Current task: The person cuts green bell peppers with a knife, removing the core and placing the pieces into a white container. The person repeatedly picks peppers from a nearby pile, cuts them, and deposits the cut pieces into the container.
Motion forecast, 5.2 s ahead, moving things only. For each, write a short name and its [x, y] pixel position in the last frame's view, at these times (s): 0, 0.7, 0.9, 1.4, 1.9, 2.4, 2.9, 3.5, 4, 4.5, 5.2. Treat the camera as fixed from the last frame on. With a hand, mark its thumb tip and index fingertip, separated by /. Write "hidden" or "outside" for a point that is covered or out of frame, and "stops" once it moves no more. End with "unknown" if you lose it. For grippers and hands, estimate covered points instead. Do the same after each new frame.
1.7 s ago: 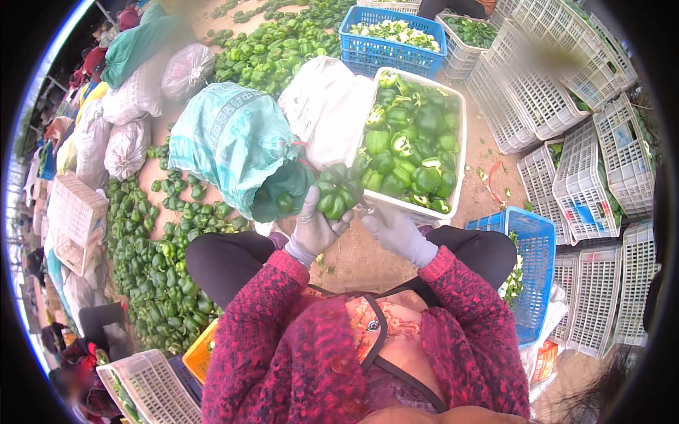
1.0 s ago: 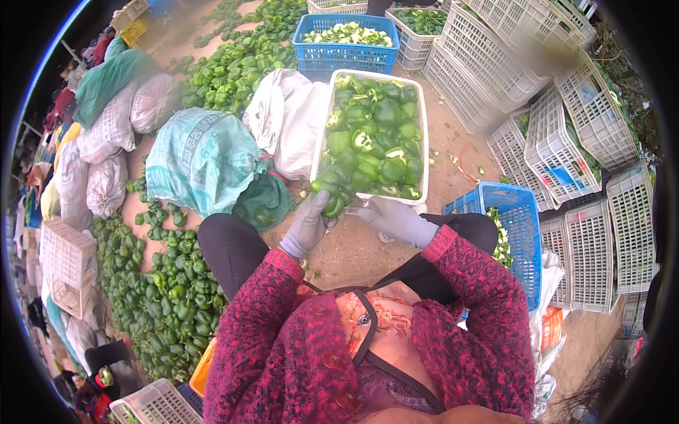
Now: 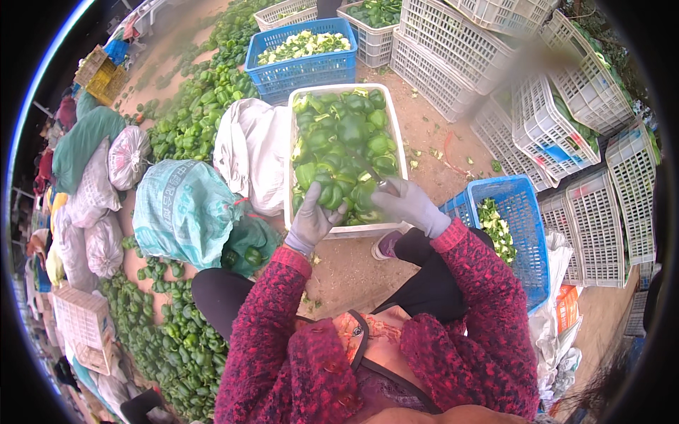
knife with orange handle: [380, 182] [429, 133] [397, 140] [371, 178] [374, 201] [347, 208] [353, 172] [357, 170] [377, 207] [358, 213] [358, 215]
large green bell pepper: [332, 189] [323, 203] [309, 196] [340, 209] [349, 210] [332, 205] [340, 201] [347, 201] [348, 202] [330, 203] [333, 207]
left hand: [306, 179]/[328, 178] [301, 193]/[333, 190] [296, 192]/[317, 184] [337, 231]/[332, 182] [331, 223]/[340, 190] [316, 200]/[325, 191] [326, 189]/[319, 184] [340, 188]/[329, 184] [324, 190]/[344, 183] [311, 201]/[329, 185] [318, 195]/[346, 192]
right hand: [372, 196]/[373, 194] [411, 147]/[393, 141] [389, 154]/[394, 133] [360, 203]/[359, 186] [355, 216]/[362, 193] [331, 223]/[341, 187] [337, 189]/[341, 186] [345, 180]/[344, 184] [362, 217]/[368, 184] [358, 232]/[361, 223] [351, 224]/[359, 227]

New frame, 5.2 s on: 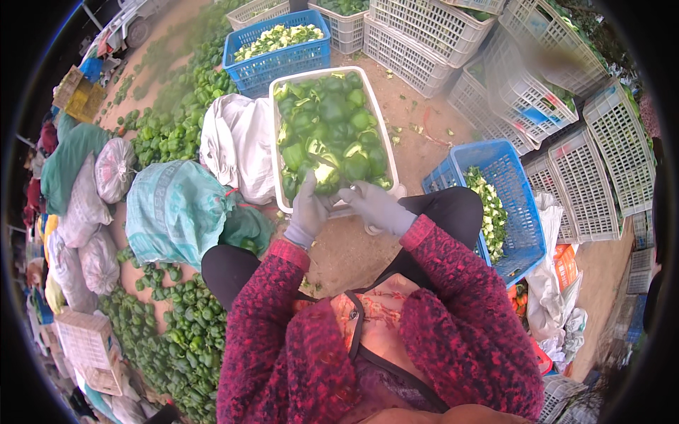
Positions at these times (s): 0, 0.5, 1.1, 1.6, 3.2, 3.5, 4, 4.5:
knife with orange handle: [348, 185] [345, 197] [347, 194] [351, 181] [353, 146] [433, 103] [522, 161] [472, 131]
large green bell pepper: [324, 178] [326, 179] [327, 182] [328, 183] [341, 183] [300, 156] [278, 93] [284, 89]
left hand: [308, 168]/[334, 164] [295, 162]/[312, 164] [297, 167]/[313, 164] [301, 169]/[321, 170] [345, 191]/[346, 176] [310, 164]/[307, 144] [278, 78]/[268, 85] [294, 103]/[295, 90]
right hand: [342, 194]/[350, 198] [338, 206]/[349, 198] [338, 202]/[352, 197] [346, 191]/[359, 182] [345, 162]/[346, 166] [419, 110]/[418, 121] [511, 163]/[498, 165] [457, 139]/[450, 150]

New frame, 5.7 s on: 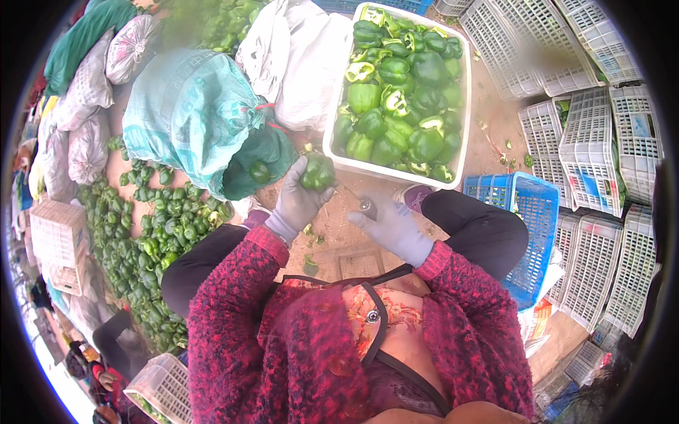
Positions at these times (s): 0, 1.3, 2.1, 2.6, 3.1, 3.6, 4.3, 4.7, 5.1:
knife with orange handle: [361, 201] [400, 186] [460, 67] [405, 187] [524, 173] [541, 271] [558, 170] [484, 160] [370, 181]
green bell pepper: [316, 172] [391, 202] [366, 166] [392, 207] [409, 159] [412, 17] hidden hidden hidden
green bell pepper: hidden hidden hidden hidden hidden hidden [303, 204] [298, 210] [316, 169]
left hand: [300, 162]/[318, 161] [377, 190]/[401, 189] [347, 138]/[380, 149] [389, 174]/[412, 195] [388, 132]/[414, 145] [423, 19]/[412, 8] [229, 145]/[232, 141] [301, 219]/[302, 210] [294, 174]/[314, 154]
right hand: [353, 216]/[361, 192] [389, 216]/[401, 167] [445, 70]/[449, 65] [403, 210]/[406, 186] [503, 166]/[492, 173] [534, 267]/[536, 270] [545, 172]/[534, 152] [469, 159]/[458, 149] [369, 199]/[371, 185]

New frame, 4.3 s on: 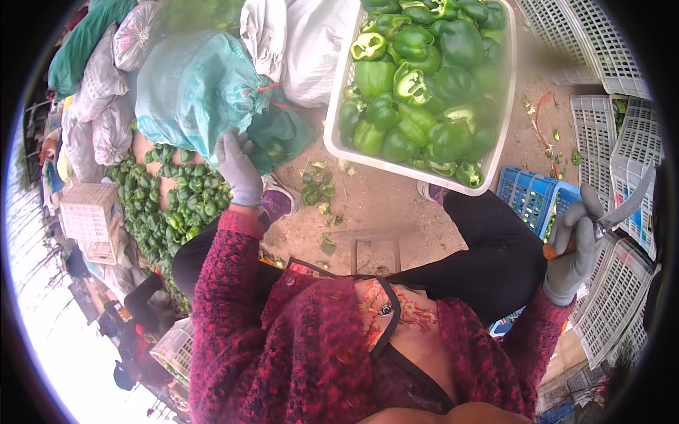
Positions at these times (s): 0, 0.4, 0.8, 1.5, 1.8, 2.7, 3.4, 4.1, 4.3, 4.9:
knife with orange handle: [605, 223] [513, 190] [368, 192] [400, 252] [392, 238] [390, 188] [445, 170] outside [393, 75] [449, 153]
green bell pepper: [311, 194] [317, 188] [304, 178] [348, 254] [341, 248] [358, 226] [391, 157] [350, 78] [368, 96] [398, 199]
left hand: [228, 138]/[233, 130] [321, 196]/[323, 186] [286, 177]/[314, 148] [317, 236]/[361, 170] [322, 218]/[362, 172] [344, 191]/[375, 164] [363, 125]/[387, 90] [354, 85]/[356, 64] [358, 81]/[370, 72] [392, 170]/[386, 160]
right hand: [588, 220]/[582, 185] [492, 188]/[484, 164] [363, 216]/[373, 192] [380, 262]/[394, 231] [376, 246]/[386, 220] [378, 214]/[383, 198] [440, 167]/[423, 166] outside [381, 105]/[394, 61] [421, 180]/[424, 149]

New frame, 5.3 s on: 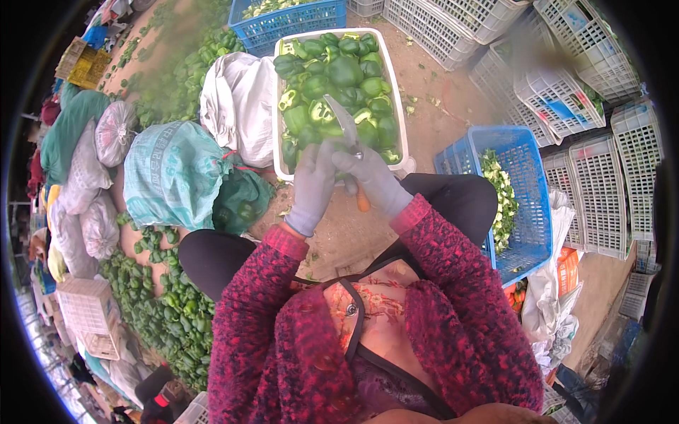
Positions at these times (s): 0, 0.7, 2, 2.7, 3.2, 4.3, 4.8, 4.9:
knife with orange handle: [353, 146] [355, 145] [317, 50] [333, 136] [299, 174] [327, 181] [333, 179] [350, 186]
green bell pepper: [337, 164] [341, 168] [311, 64] hidden hidden hidden hidden hidden
green bell pepper: [246, 211] [246, 211] [246, 211] [247, 211] [268, 187] [299, 171] [299, 164] [290, 158]
left hand: [329, 151]/[334, 153] [344, 172]/[340, 168] [306, 211]/[305, 222] [254, 209]/[247, 219] [276, 205]/[259, 177] [292, 170]/[290, 153] [285, 160]/[294, 148] [282, 154]/[286, 143]
right hand: [334, 156]/[329, 148] [345, 158]/[340, 148] [309, 62]/[316, 46] [317, 148]/[322, 143] [294, 189]/[300, 177] [322, 187]/[327, 179] [332, 193]/[334, 180] [344, 194]/[349, 176]

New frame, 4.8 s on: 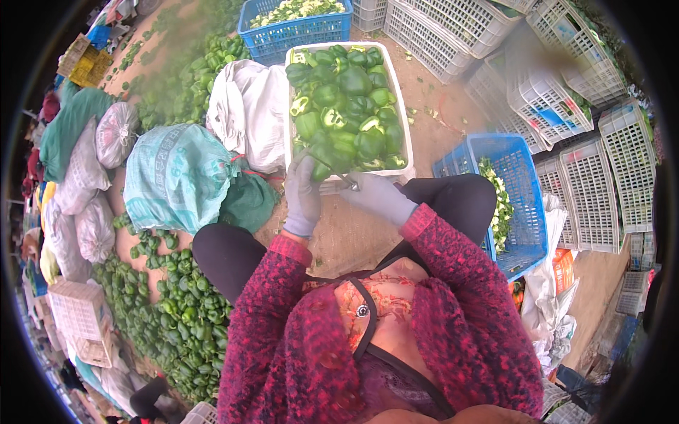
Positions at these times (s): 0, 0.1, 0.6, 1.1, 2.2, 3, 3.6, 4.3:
knife with orange handle: [346, 180] [362, 187] [334, 155] [331, 50] [402, 132] [512, 147] [464, 83] [366, 135]
green bell pepper: [317, 163] [309, 157] [340, 164] [286, 133] [333, 143] [375, 45] hidden hidden
left hand: [303, 159]/[310, 149] [300, 154]/[302, 144] [315, 149]/[342, 151] [275, 142]/[296, 133] [331, 150]/[322, 129] [377, 51]/[375, 46] [230, 229]/[236, 229] [249, 219]/[237, 221]
right hand: [345, 193]/[346, 182] [358, 194]/[361, 178] [337, 188]/[335, 149] [324, 68]/[336, 50] [395, 143]/[405, 134] [502, 147]/[501, 144] [461, 88]/[441, 79] [358, 150]/[360, 152]

